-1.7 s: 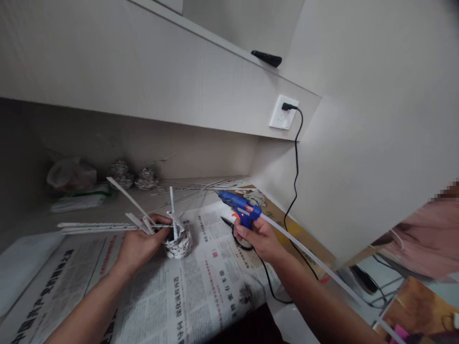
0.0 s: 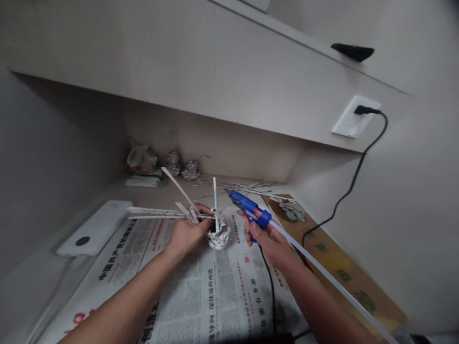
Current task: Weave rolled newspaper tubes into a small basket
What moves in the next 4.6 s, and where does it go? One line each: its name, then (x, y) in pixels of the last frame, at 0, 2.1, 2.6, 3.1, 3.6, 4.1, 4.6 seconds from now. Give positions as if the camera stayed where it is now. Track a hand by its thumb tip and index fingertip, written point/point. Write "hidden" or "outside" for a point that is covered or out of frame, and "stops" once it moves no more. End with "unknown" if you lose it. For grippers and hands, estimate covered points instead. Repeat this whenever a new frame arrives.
blue hot glue gun: (250, 210) (257, 229) (254, 230) (251, 231) (250, 232) stops
long translucent glue stick: (334, 282) (328, 261) (329, 266) (330, 273) (330, 277) (337, 276) (324, 285)
right hand: (251, 221)/(241, 212) (257, 246)/(258, 251) unknown

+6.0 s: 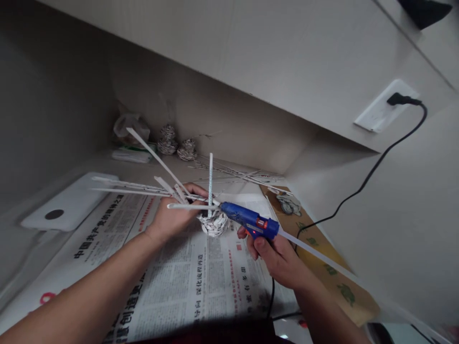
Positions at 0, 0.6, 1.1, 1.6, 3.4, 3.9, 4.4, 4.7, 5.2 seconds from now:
woven newspaper basket with spokes: (213, 222) (214, 219) (213, 221) (226, 264) (232, 274) (231, 278) (235, 284) (233, 286) (223, 286)
blue hot glue gun: hidden (253, 222) (271, 212) (253, 180) (218, 201) (213, 200) (218, 205) (216, 206) (224, 207)
long translucent glue stick: hidden (360, 275) (366, 268) (321, 259) (307, 210) (305, 208) (317, 206) stops
left hand: (204, 200)/(206, 197) (205, 198)/(206, 196) (205, 199)/(204, 196) (226, 234)/(223, 231) (239, 266)/(239, 270) (236, 267)/(239, 276) (239, 279)/(243, 282) (240, 279)/(244, 283) (237, 286)/(239, 284)

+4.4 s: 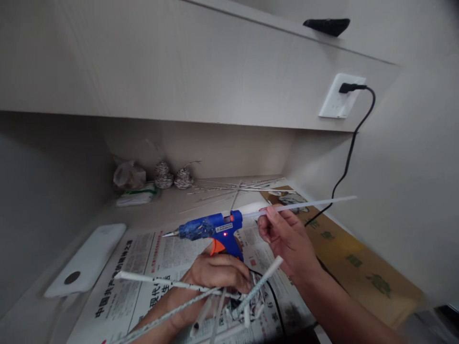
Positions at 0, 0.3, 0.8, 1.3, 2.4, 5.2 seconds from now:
woven newspaper basket with spokes: (244, 306) (243, 308) (233, 310) (232, 311) (235, 312) (233, 318)
blue hot glue gun: (214, 228) (213, 230) (220, 229) (220, 229) (220, 229) (225, 228)
long translucent glue stick: (301, 205) (297, 205) (299, 203) (297, 204) (296, 203) (289, 221)
left hand: (245, 299)/(253, 301) (245, 300)/(254, 302) (242, 307)/(251, 304) (241, 306)/(252, 300) (243, 301)/(249, 301) (240, 291)/(245, 299)
right hand: (269, 207)/(266, 215) (266, 206)/(266, 217) (260, 207)/(267, 219) (258, 207)/(266, 216) (252, 207)/(266, 219) (250, 219)/(257, 224)

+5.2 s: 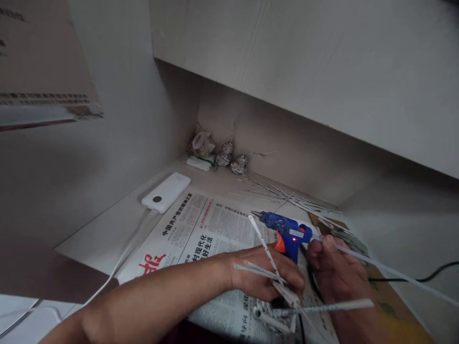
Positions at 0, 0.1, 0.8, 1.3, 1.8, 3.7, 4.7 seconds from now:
woven newspaper basket with spokes: (276, 315) (275, 313) (288, 316) (286, 257) (279, 258) (278, 246) (265, 232)
blue hot glue gun: (287, 230) (285, 228) (300, 236) (397, 294) (335, 297) (324, 282) outside
long translucent glue stick: (384, 268) (388, 271) (423, 304) outside outside outside hidden
left hand: (287, 296)/(294, 308) (287, 294)/(295, 306) (304, 307)/(297, 315) (277, 232)/(273, 230) (271, 230)/(271, 226) (270, 230)/(276, 232) (257, 212)/(255, 207)

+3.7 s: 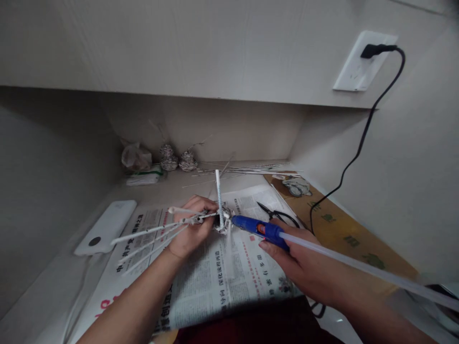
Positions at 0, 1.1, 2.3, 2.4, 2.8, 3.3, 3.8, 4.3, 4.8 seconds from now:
woven newspaper basket with spokes: (223, 222) (219, 214) (225, 221) (224, 221) (225, 218) (205, 198) (203, 197) (203, 199) (199, 202)
blue hot glue gun: (261, 231) (396, 239) hidden hidden (331, 209) stops
long translucent glue stick: (366, 269) outside hidden hidden (332, 230) stops
thin rolled newspaper tube: (225, 168) (225, 168) (225, 168) (225, 168) (225, 168) (225, 168) (227, 167) (245, 167) (243, 175)
left hand: (213, 212)/(218, 212) (204, 201)/(201, 197) (210, 204)/(212, 199) (210, 204)/(212, 200) (208, 203)/(209, 200) (185, 191)/(186, 187) stops
right hand: (266, 241)/(264, 242) (395, 244)/(390, 242) unknown

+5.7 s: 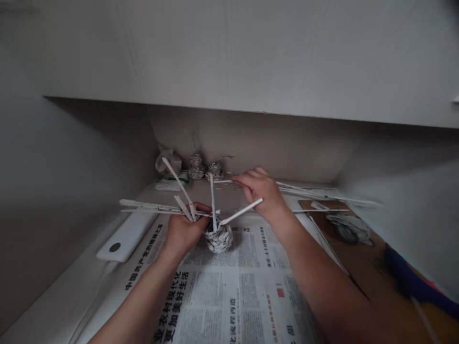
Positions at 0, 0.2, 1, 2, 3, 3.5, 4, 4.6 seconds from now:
thin rolled newspaper tube: (290, 190) (287, 194) (278, 197) (277, 211) (276, 220) (277, 215) (276, 216) (298, 244)
left hand: (208, 216)/(210, 212) (203, 211)/(204, 207) (203, 210)/(203, 206) (204, 212)/(210, 206) (208, 218)/(216, 213) stops
right hand: (241, 183)/(230, 180) (247, 194)/(238, 192) (238, 205)/(231, 206) (232, 207)/(227, 210) (224, 215)/(222, 219) (228, 214)/(225, 216) (227, 215)/(225, 216) (234, 222)/(233, 218)

